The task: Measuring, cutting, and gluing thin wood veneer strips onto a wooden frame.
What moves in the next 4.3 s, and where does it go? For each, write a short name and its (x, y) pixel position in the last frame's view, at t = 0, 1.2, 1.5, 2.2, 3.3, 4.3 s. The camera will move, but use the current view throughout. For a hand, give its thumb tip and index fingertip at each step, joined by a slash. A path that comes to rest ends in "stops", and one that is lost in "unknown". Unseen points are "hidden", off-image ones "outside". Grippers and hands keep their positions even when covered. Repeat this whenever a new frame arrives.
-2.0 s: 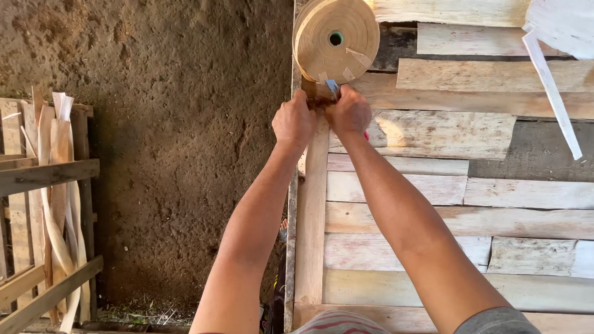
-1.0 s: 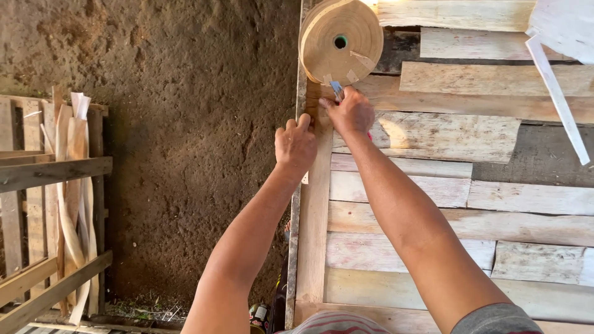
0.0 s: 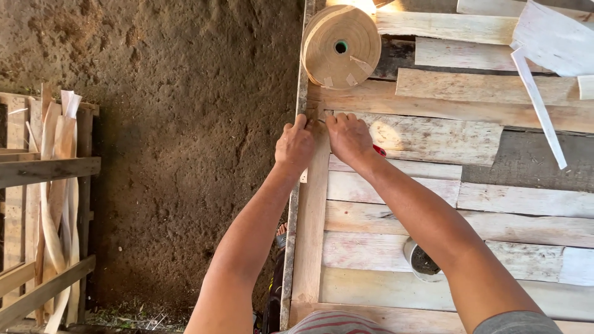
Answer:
red utility knife: (354, 137) (336, 118) (347, 122) (348, 129) (446, 162) (381, 322)
strip of brown paper tape: (311, 121) (307, 141) (305, 178) (306, 174) hidden (355, 273)
left hand: (307, 137)/(307, 129) (308, 152)/(306, 127) (321, 150)/(317, 111) (318, 149)/(313, 114) (341, 165)/(344, 126) (356, 271)/(351, 267)
right hand: (334, 132)/(334, 129) (314, 110)/(322, 105) (341, 123)/(323, 96) (345, 131)/(325, 115) (429, 163)/(427, 139) (359, 296)/(368, 281)

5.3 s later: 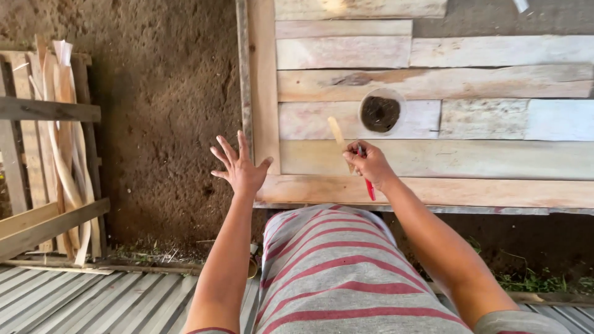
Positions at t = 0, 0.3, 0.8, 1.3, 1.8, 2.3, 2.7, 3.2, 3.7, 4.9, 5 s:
red utility knife: (366, 173) (335, 189) (324, 198) (389, 171) (442, 190) (587, 242) outside outside outside outside outside
clear plastic cup with dark contents: (381, 112) (381, 112) (381, 112) (381, 112) (435, 138) (559, 176) outside outside outside outside outside
strip of brown paper tape: (341, 141) (306, 160) (305, 161) (405, 125) (448, 150) outside outside outside outside outside outside
left hand: (268, 161)/(239, 132) (268, 176)/(233, 149) (264, 170)/(235, 153) (359, 124)/(341, 104) (430, 151)/(418, 133) (555, 187)/(544, 170) outside outside outside outside outside
right hand: (345, 154)/(348, 150) (311, 173)/(314, 169) (306, 177)/(310, 173) (392, 140)/(404, 131) (441, 162)/(441, 161) outside outside outside outside outside outside

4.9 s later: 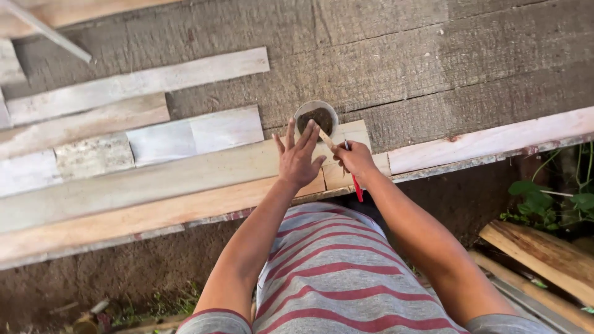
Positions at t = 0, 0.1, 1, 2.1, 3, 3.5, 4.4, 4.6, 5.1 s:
red utility knife: (354, 173) (352, 173) (372, 183) (365, 182) (362, 184) (362, 184) (380, 169) (373, 175) (352, 201)
strip of brown paper tape: (328, 141) (329, 144) (337, 161) (333, 182) (329, 185) (330, 181) (343, 180) (341, 180) (353, 179)
left hand: (323, 158)/(318, 126) (326, 161)/(323, 130) (323, 158)/(325, 128) (311, 186)/(320, 174) (323, 182)/(302, 148) (320, 185)/(303, 150) (329, 184)/(304, 149) stops
right hand: (332, 150)/(334, 151) (332, 151)/(333, 152) (352, 168)/(351, 171) (346, 181)/(352, 183) (331, 183)/(348, 179) (338, 181)/(346, 177) (359, 166)/(369, 165) (352, 171)/(362, 171) (338, 195)/(341, 194)

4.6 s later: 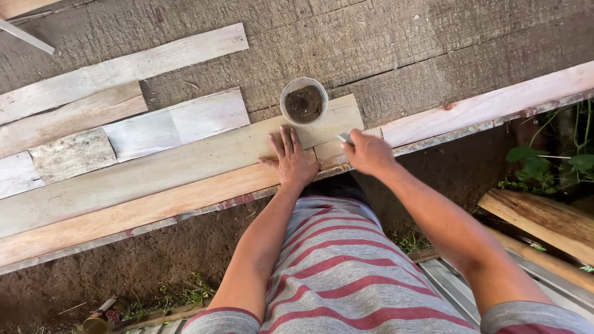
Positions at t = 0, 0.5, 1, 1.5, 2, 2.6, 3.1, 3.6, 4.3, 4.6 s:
red utility knife: (365, 150) (345, 179) (345, 180) (350, 173) (367, 159) (359, 160) (365, 149) (358, 156) (334, 133) (332, 126)
strip of brown paper tape: (332, 159) (344, 157) (343, 158) (329, 164) (332, 164) (330, 163) (348, 142) (339, 153) (316, 131) (302, 115)
left hand: (322, 162)/(291, 129) (322, 162)/(290, 130) (324, 162)/(291, 130) (322, 163)/(290, 130) (325, 167)/(292, 131) (322, 167)/(292, 134) (319, 165)/(293, 138) (313, 168)/(294, 137) (302, 119)/(301, 119) (289, 105)/(291, 105)
right hand: (343, 148)/(353, 147) (331, 174)/(334, 173) (332, 177)/(336, 175) (335, 175)/(340, 175) (349, 162)/(344, 152) (347, 162)/(341, 159) (354, 150)/(355, 147) (342, 162)/(346, 157) (309, 132)/(312, 125) (307, 123)/(310, 121)

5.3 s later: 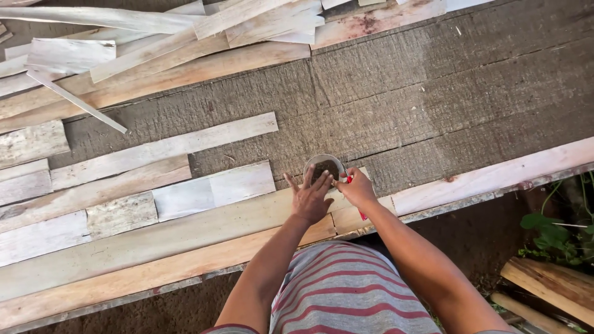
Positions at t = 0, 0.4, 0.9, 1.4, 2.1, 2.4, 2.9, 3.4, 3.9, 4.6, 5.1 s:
red utility knife: (355, 195) (359, 193) (370, 188) (426, 204) (447, 211) (450, 209) (430, 207) (424, 205) (429, 208) (435, 206) (440, 207)
strip of brown paper tape: (336, 183) (339, 184) (346, 184) (389, 212) (415, 192) (416, 194) (403, 212) (403, 209) stops
left hand: (332, 199)/(332, 176) (333, 199)/(332, 177) (334, 202)/(334, 178) (374, 217)/(359, 213) (384, 214)/(397, 193) (390, 214)/(399, 194) (379, 215)/(395, 196) (385, 220)/(398, 208) (392, 220)/(400, 208) (381, 219)/(393, 212) (382, 221)/(392, 212)
right hand: (334, 185)/(340, 180) (337, 185)/(347, 181) (352, 189)/(357, 182) (410, 205)/(412, 204) (427, 197)/(427, 196) (429, 198)/(429, 198) (418, 211)/(416, 206) (410, 207)/(414, 204) (413, 207)/(411, 204) (419, 208)/(415, 205) (423, 206)/(421, 205)

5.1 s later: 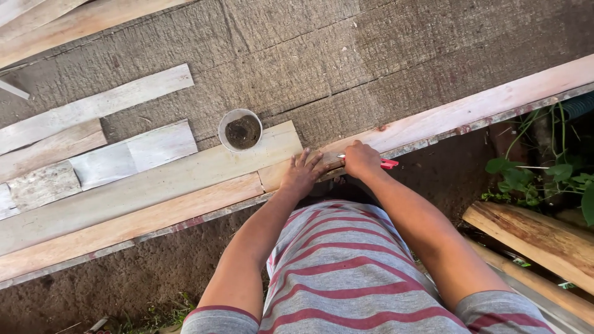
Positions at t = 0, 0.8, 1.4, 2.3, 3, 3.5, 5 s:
red utility knife: (367, 161) (371, 139) (349, 145) (382, 111) (361, 159) (359, 158) (355, 155)
left hand: (313, 178)/(325, 168) (316, 178)/(327, 168) (314, 180)/(326, 170) (316, 180)/(328, 171) (318, 178)/(329, 167) (317, 178)/(329, 168) (301, 161)/(297, 150)
right hand: (348, 160)/(350, 159) (353, 159)/(352, 154) (332, 160)/(334, 160) (360, 125)/(359, 122) (344, 164)/(344, 159) (346, 164)/(344, 162) (341, 146)/(346, 142)

